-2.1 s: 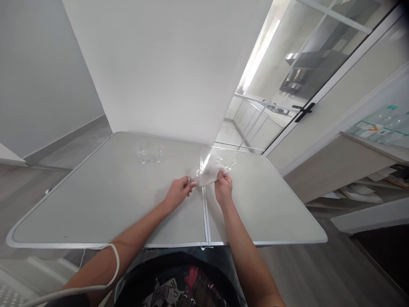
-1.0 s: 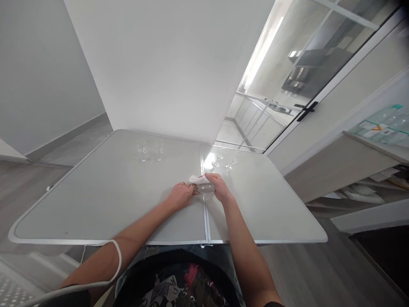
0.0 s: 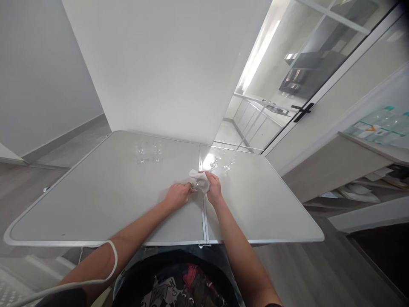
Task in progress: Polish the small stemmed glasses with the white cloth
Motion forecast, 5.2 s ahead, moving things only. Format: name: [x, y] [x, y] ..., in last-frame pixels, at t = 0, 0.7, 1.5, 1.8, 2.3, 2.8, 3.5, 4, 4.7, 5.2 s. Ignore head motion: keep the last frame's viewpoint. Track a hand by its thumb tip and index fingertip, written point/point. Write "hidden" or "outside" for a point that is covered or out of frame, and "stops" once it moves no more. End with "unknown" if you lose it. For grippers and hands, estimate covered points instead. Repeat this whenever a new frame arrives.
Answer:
white cloth: [200, 180] [193, 177] [195, 188] [188, 180] [192, 189] [192, 185] [195, 188] [196, 196] [202, 190] [199, 193]
small stemmed glass: [198, 184] [191, 175] [191, 179] [184, 177] [186, 178] [186, 176] [188, 182] [194, 183] [185, 175] [188, 175]
left hand: [193, 189]/[190, 191] [190, 181]/[190, 190] [191, 180]/[189, 171] [188, 178]/[181, 171] [185, 178]/[186, 170] [187, 179]/[183, 169] [193, 189]/[186, 171] [195, 190]/[190, 174] [190, 181]/[180, 168] [192, 181]/[183, 167]
right hand: [206, 172]/[199, 175] [200, 175]/[197, 183] [195, 185]/[192, 187] [186, 186]/[187, 182] [192, 184]/[189, 186] [189, 184]/[187, 184] [196, 179]/[192, 178] [187, 189]/[188, 189] [203, 186]/[200, 178] [197, 181]/[195, 180]

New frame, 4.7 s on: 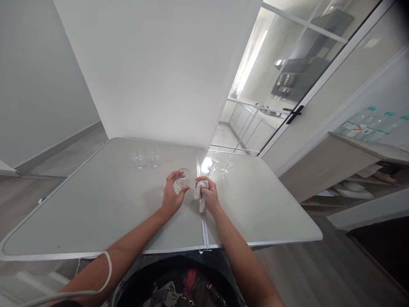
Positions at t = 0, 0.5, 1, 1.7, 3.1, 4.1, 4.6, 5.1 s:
white cloth: [201, 194] [198, 197] [196, 207] [202, 199] [244, 183] [195, 179] [193, 181] [199, 173]
small stemmed glass: [183, 179] [186, 179] [191, 183] [192, 182] [244, 169] [247, 167] stops
small stemmed glass: [155, 158] [155, 158] [155, 158] [155, 158] [155, 158] [161, 158] [185, 173] [192, 178]
left hand: [189, 185]/[179, 172] [190, 185]/[181, 171] [193, 190]/[188, 174] [192, 187]/[187, 176] [169, 175]/[163, 172] [164, 158]/[158, 153] [189, 177]/[182, 174] [190, 186]/[188, 175]
right hand: [202, 190]/[199, 182] [196, 184]/[194, 183] [187, 197]/[184, 196] [199, 184]/[197, 186] [241, 172]/[246, 172] [204, 177]/[204, 173] [203, 176]/[200, 175] [204, 176]/[204, 179]

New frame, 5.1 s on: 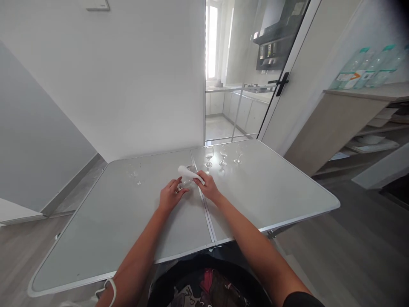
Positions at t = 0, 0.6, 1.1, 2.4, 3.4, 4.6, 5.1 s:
white cloth: [190, 175] [193, 184] [194, 185] [194, 185] [199, 173] [197, 187] [196, 189]
small stemmed glass: [183, 182] [189, 187] [191, 188] [191, 187] [193, 180] [192, 188] [191, 187]
left hand: [188, 189]/[184, 179] [191, 192]/[190, 186] [193, 194]/[190, 185] [193, 192]/[190, 185] [193, 189]/[189, 179] [184, 192]/[186, 196] [187, 190]/[191, 191]
right hand: [196, 177]/[198, 179] [197, 181]/[191, 170] [200, 174]/[192, 172] [198, 176]/[192, 174] [206, 168]/[202, 165] [195, 188]/[192, 182] [197, 182]/[194, 181]

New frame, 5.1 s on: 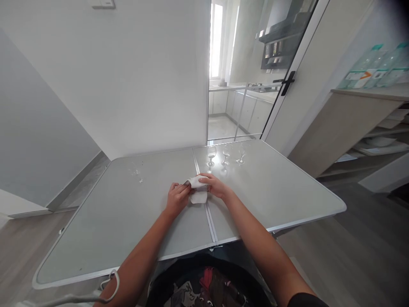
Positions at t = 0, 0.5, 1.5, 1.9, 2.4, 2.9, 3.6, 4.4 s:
white cloth: [198, 188] [196, 179] [194, 179] [193, 179] [195, 183] [197, 178] [193, 182] [194, 175]
left hand: [189, 189]/[192, 190] [188, 184]/[188, 183] [193, 189]/[193, 188] [190, 184]/[191, 190] [193, 195]/[193, 198] [193, 188]/[194, 194] [194, 192]/[192, 197] [192, 185]/[194, 191]

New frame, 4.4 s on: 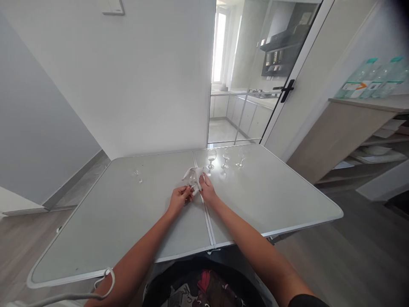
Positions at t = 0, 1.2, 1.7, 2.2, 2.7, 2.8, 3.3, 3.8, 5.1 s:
white cloth: [194, 177] [197, 179] [192, 184] [191, 189] [188, 184] [187, 185] [189, 185] [189, 194] [193, 187]
small stemmed glass: [192, 182] [196, 180] [184, 182] [184, 183] [182, 183] [180, 184] [183, 184] [182, 183] [179, 185]
left hand: [191, 186]/[193, 193] [192, 188]/[193, 194] [188, 187]/[190, 194] [189, 186]/[185, 178] [183, 182]/[179, 176] [181, 181]/[179, 177] [183, 183]/[180, 176] [180, 182]/[183, 177] [189, 188]/[175, 180]
right hand: [200, 176]/[196, 173] [203, 173]/[199, 176] [190, 183]/[187, 189] [190, 189]/[187, 189] [186, 189]/[186, 188] [184, 191]/[185, 190] [187, 191]/[188, 191] [190, 184]/[189, 189] [192, 181]/[191, 182]

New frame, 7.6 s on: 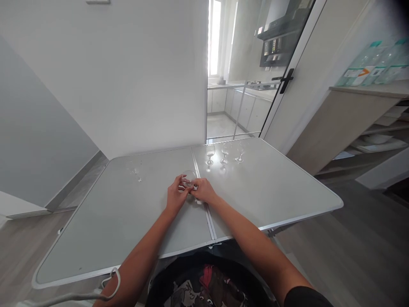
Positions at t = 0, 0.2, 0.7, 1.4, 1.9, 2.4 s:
white cloth: [197, 200] [197, 199] [216, 183] [220, 182] [223, 190] [196, 177]
small stemmed glass: [189, 180] [189, 180] [218, 162] [223, 160] stops
small stemmed glass: [137, 173] [137, 173] [137, 173] [137, 173] [135, 173] [162, 173]
left hand: [191, 186]/[186, 176] [193, 186]/[187, 176] [143, 174]/[134, 173] [143, 178]/[127, 176] [142, 176]/[132, 174] [165, 175]/[161, 169]
right hand: [190, 190]/[186, 189] [191, 188]/[187, 188] [216, 172]/[218, 170] [220, 170]/[222, 168] [216, 177]/[222, 177] [199, 171]/[197, 173]

